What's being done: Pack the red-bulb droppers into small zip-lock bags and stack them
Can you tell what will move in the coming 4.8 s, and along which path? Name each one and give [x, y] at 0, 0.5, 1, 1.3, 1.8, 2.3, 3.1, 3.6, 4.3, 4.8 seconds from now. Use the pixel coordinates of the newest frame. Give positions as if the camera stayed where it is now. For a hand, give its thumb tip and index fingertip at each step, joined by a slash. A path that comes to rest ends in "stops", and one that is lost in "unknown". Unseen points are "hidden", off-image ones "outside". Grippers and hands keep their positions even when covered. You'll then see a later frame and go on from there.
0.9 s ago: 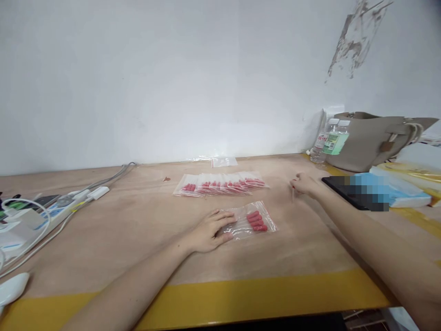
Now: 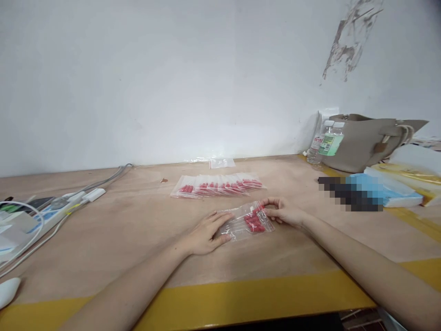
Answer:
zip-lock bag of red droppers: [248, 222] [246, 221] [246, 221] [248, 221] [247, 224] [238, 223] [231, 214] [231, 214] [230, 215] [229, 212]
left hand: [230, 237]/[236, 216] [230, 237]/[236, 216] [230, 238]/[237, 221] [230, 238]/[236, 220] [226, 237]/[236, 222] [229, 227]/[230, 214] [228, 234]/[230, 211] [219, 224]/[221, 223] [221, 225]/[219, 226] [220, 225]/[217, 227]
right hand: [261, 211]/[260, 207] [251, 209]/[254, 208] [251, 210]/[249, 212] [253, 210]/[255, 214] [257, 207]/[256, 204] [257, 225]/[249, 221] [250, 219]/[248, 221] [250, 219]/[249, 221] [241, 222]/[242, 222] [225, 223]/[229, 226]

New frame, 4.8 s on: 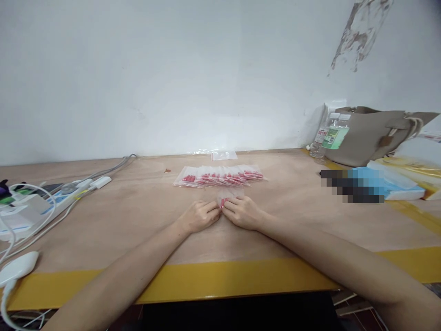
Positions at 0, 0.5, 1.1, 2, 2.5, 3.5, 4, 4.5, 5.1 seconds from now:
zip-lock bag of red droppers: [229, 199] [233, 203] [250, 200] [283, 177] stops
pile of filled zip-lock bags: [220, 177] [220, 177] [220, 177] [214, 177] [180, 178] [179, 175] stops
zip-lock bag of red droppers: hidden hidden hidden [248, 173] [232, 177] [234, 180] stops
left hand: [220, 212]/[217, 214] [221, 212]/[215, 215] [219, 210]/[224, 199] [242, 183]/[241, 173] [203, 185]/[204, 177] [224, 191]/[226, 191] stops
right hand: [225, 209]/[229, 213] [253, 208]/[252, 211] [265, 205]/[257, 206] [248, 181]/[244, 170] [236, 183]/[228, 179] [249, 187]/[246, 190] [246, 187]/[244, 189] [231, 189]/[230, 192] [246, 187]/[250, 189]

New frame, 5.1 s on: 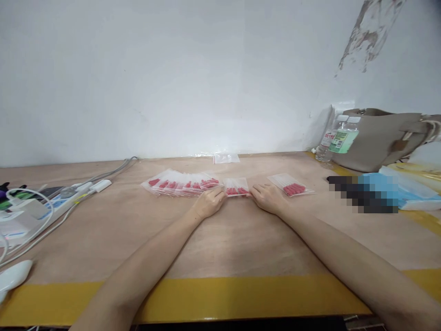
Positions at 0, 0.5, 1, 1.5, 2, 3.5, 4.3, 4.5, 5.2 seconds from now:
zip-lock bag of red droppers: [236, 188] [234, 187] [279, 178] [284, 181] [284, 181] [284, 181] [284, 181] [284, 181] hidden
zip-lock bag of red droppers: hidden hidden [208, 181] [234, 188] [228, 187] [230, 187] [230, 186] [231, 186] [264, 176]
left hand: [226, 196]/[225, 198] [231, 200]/[233, 195] [214, 188]/[216, 186] [231, 200]/[237, 195] [218, 198]/[229, 188] [220, 196]/[224, 196] [220, 195]/[222, 196] [221, 196]/[222, 197] [210, 194]/[200, 180]
right hand: [250, 193]/[253, 195] [243, 196]/[235, 190] [292, 179]/[283, 174] [252, 197]/[246, 190] [244, 195]/[237, 191] [237, 196]/[234, 195] [246, 191]/[246, 194] [249, 192]/[250, 194] [275, 176]/[270, 177]

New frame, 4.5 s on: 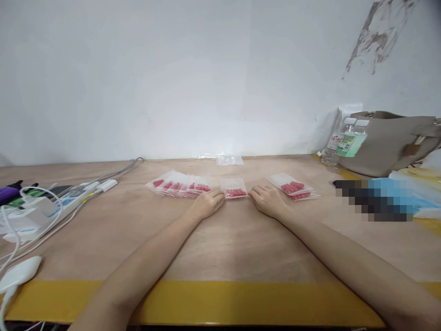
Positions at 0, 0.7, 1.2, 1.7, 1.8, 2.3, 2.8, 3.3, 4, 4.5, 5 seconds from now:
zip-lock bag of red droppers: [235, 188] [268, 179] [282, 183] [286, 183] [286, 183] [286, 183] [286, 183] [286, 183] [286, 183] hidden hidden
zip-lock bag of red droppers: hidden [199, 187] [222, 190] [231, 191] [232, 190] [231, 190] [230, 189] [230, 190] [236, 192] [260, 180] [284, 183]
zip-lock bag of red droppers: hidden hidden hidden hidden hidden hidden hidden hidden hidden [194, 188] [233, 193]
left hand: [224, 198]/[225, 199] [213, 195]/[203, 182] [227, 201]/[224, 194] [228, 203]/[234, 196] [229, 202]/[234, 196] [231, 203]/[232, 195] [235, 200]/[237, 200] [234, 200]/[233, 202] [230, 203]/[228, 201] [212, 199]/[204, 191] [238, 209]/[234, 190]
right hand: [252, 194]/[253, 197] [279, 179]/[274, 180] [283, 190]/[276, 186] [244, 200]/[240, 200] [245, 199]/[239, 199] [246, 198]/[240, 198] [238, 200]/[236, 200] [245, 198]/[240, 200] [243, 199]/[239, 193] [270, 180]/[261, 176] [291, 189]/[289, 182]

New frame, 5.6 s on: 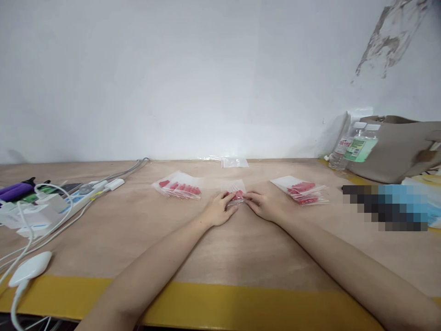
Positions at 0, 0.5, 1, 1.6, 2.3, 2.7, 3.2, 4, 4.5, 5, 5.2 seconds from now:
zip-lock bag of red droppers: [236, 192] [236, 193] [236, 191] [240, 191] [244, 192] [268, 190] [276, 193] stops
zip-lock bag of red droppers: hidden hidden hidden hidden hidden [192, 190] [240, 192] [238, 192] stops
left hand: [238, 207]/[237, 193] [237, 207]/[237, 193] [240, 202]/[242, 204] [229, 197]/[228, 200] [223, 197]/[219, 186] [207, 198]/[198, 189] [239, 207]/[238, 193] [236, 205]/[239, 197] [239, 202]/[242, 202] stops
right hand: [249, 201]/[241, 197] [250, 198]/[247, 201] [244, 202]/[243, 202] [257, 197]/[255, 199] [245, 205]/[243, 196] [257, 193]/[267, 194] [246, 205]/[242, 199] [251, 198]/[248, 200] stops

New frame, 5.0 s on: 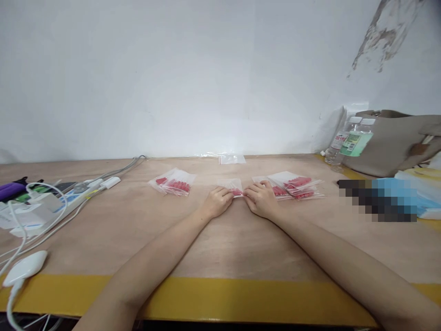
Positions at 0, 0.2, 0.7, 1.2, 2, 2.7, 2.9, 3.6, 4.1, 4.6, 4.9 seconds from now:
zip-lock bag of red droppers: [232, 188] [233, 188] [231, 188] [237, 188] [256, 182] [267, 183] stops
zip-lock bag of red droppers: hidden hidden hidden hidden [180, 182] [226, 187] [231, 190] [235, 198] [228, 196] stops
left hand: [235, 197]/[237, 198] [235, 197]/[237, 198] [237, 199]/[239, 200] [228, 196]/[227, 197] [201, 185]/[192, 175] [235, 206]/[235, 195] [232, 209]/[231, 200] [232, 216]/[237, 205] [236, 208]/[238, 208] stops
right hand: [245, 195]/[243, 196] [245, 196]/[243, 197] [241, 198]/[237, 197] [252, 193]/[250, 195] [267, 185]/[260, 181] [244, 199]/[236, 191] [248, 199]/[240, 193] [252, 206]/[247, 208] [243, 207]/[240, 207] [242, 210]/[237, 210] [242, 210]/[238, 211]

